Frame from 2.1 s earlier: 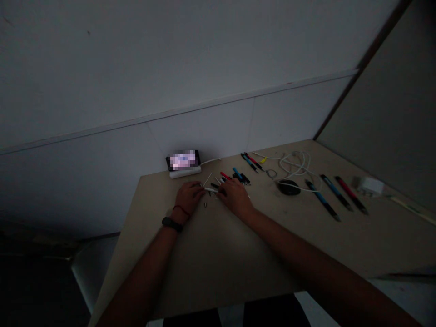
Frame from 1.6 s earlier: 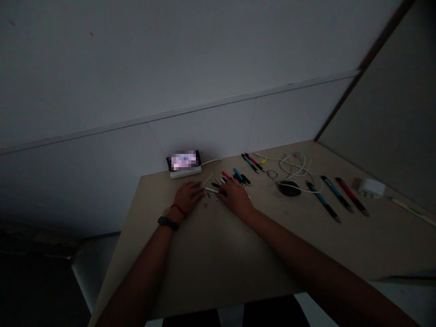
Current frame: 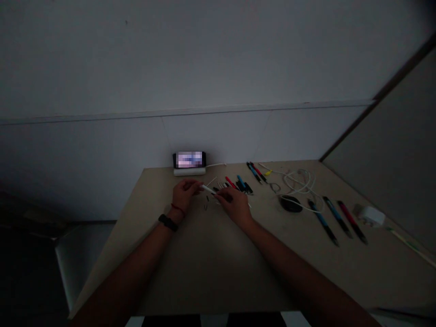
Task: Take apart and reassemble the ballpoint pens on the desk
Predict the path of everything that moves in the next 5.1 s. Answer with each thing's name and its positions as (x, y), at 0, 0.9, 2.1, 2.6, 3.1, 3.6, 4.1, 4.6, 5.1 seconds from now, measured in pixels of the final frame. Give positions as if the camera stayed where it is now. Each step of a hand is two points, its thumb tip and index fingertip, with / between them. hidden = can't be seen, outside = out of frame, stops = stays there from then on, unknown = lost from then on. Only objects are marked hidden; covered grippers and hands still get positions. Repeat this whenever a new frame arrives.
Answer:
white pen barrel with black grip: (210, 190) (212, 190) (187, 185) (192, 188) (197, 191) (198, 190) (207, 199) stops
thin white ink refill: hidden hidden hidden hidden hidden hidden (224, 192) (227, 190) (233, 182)
short black pen grip section: (218, 190) (218, 190) (218, 190) (218, 192) (217, 193) (212, 199) hidden hidden hidden
left hand: (202, 182)/(198, 184) (206, 186)/(204, 185) (194, 183)/(195, 181) (200, 186)/(201, 185) (202, 192)/(201, 194) (207, 190)/(206, 190) (218, 199)/(220, 188) (219, 202)/(223, 190) (220, 203)/(224, 193)
right hand: (216, 195)/(217, 196) (216, 194)/(218, 195) (240, 183)/(239, 184) (226, 198)/(224, 198) (232, 199)/(230, 199) (233, 197)/(232, 198) (225, 193)/(224, 196) (217, 198)/(217, 202) (226, 187)/(225, 192)

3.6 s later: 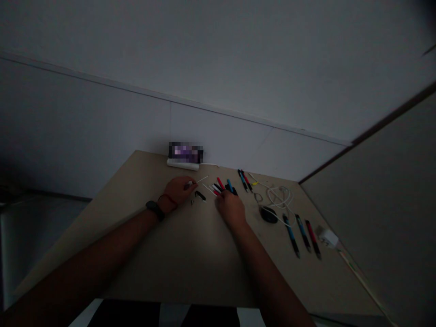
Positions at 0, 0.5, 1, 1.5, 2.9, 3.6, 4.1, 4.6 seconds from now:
white pen barrel with black grip: (189, 184) (197, 193) stops
thin white ink refill: hidden (213, 191) (217, 189) (226, 183) (214, 189) (211, 190) stops
left hand: (197, 186)/(196, 186) (208, 196)/(211, 186) (209, 199)/(214, 188) (209, 200)/(215, 191) (210, 196)/(211, 194) (210, 195)/(209, 198) (208, 195)/(207, 198) (208, 195)/(206, 201)
right hand: (220, 198)/(219, 198) (214, 192)/(213, 195) (206, 195)/(205, 199) (218, 187)/(215, 191) (211, 191)/(207, 193) (211, 189)/(209, 196) (220, 194)/(219, 190) (220, 197)/(221, 183)

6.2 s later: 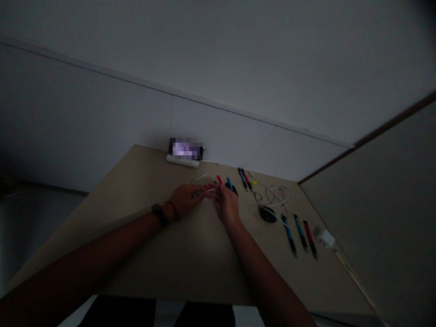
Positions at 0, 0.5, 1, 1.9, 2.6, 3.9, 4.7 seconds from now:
white pen barrel with black grip: (199, 193) (199, 193) (197, 191) (186, 177) (187, 175) (188, 176) (185, 174)
thin white ink refill: (211, 190) (210, 191) (203, 182) (191, 166) (191, 165) (193, 166) (188, 164)
left hand: (208, 193)/(208, 196) (209, 194)/(209, 197) (207, 190)/(208, 191) (195, 175)/(197, 178) (195, 175)/(197, 178) (196, 175)/(197, 179) (192, 172)/(193, 178)
right hand: (220, 183)/(211, 185) (219, 184)/(211, 185) (214, 186)/(208, 181) (204, 194)/(203, 195) (199, 200)/(198, 200) (198, 201)/(197, 202) (215, 190)/(213, 187)

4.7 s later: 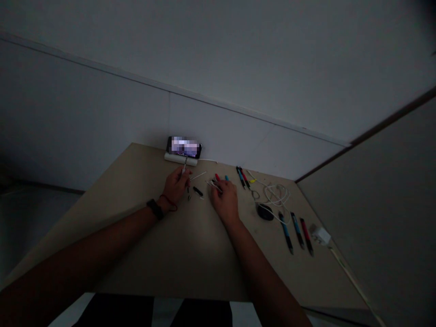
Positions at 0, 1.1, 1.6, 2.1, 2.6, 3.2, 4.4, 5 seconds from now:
white pen barrel with black grip: (183, 172) (184, 172) (186, 174) (191, 180) (195, 184) (196, 187) stops
thin white ink refill: (186, 162) (189, 162) (190, 164) (198, 171) (204, 178) (206, 183) hidden hidden
black upper pen barrel: (217, 186) (217, 186) (220, 188) (220, 186) (229, 176) (225, 177) (211, 183) (211, 185)
left hand: (190, 170)/(191, 176) (191, 171)/(193, 177) (193, 172)/(194, 179) (199, 179)/(199, 184) (204, 186)/(202, 190) (204, 190)/(206, 191) stops
right hand: (213, 188)/(211, 186) (216, 190)/(212, 188) (216, 186)/(212, 186) (211, 185)/(212, 182) (224, 180)/(222, 177) (219, 181)/(218, 179) (206, 187)/(205, 186) (205, 188)/(206, 185)

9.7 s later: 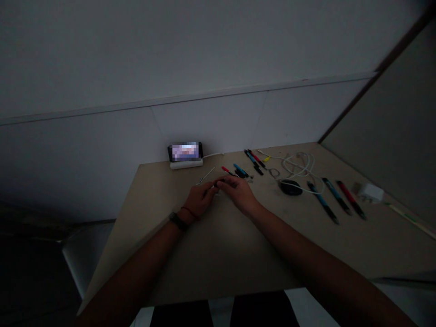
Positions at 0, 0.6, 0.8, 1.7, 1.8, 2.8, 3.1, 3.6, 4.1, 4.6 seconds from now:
white pen barrel with black grip: (210, 189) (210, 189) (209, 190) (208, 191) (209, 191) (206, 186) (206, 186) (203, 182) (200, 181) (196, 179)
black upper pen barrel: (217, 183) (217, 185) (217, 184) (218, 184) (217, 184) (214, 178) (214, 177) (208, 174) (201, 171) (194, 169)
left hand: (217, 188)/(219, 191) (218, 189)/(219, 192) (218, 189)/(219, 191) (217, 189)/(222, 184) (218, 190)/(222, 181) (215, 183)/(215, 192) (215, 184)/(215, 191) (208, 179)/(212, 186) (201, 176)/(209, 184) (194, 173)/(204, 182)
right hand: (216, 183)/(214, 184) (217, 183)/(213, 178) (217, 183)/(216, 182) (217, 184)/(213, 183) (217, 184)/(215, 183) (219, 178)/(217, 184) (219, 178)/(217, 185) (238, 164)/(235, 171) (219, 193)/(218, 194) (211, 208)/(210, 209)

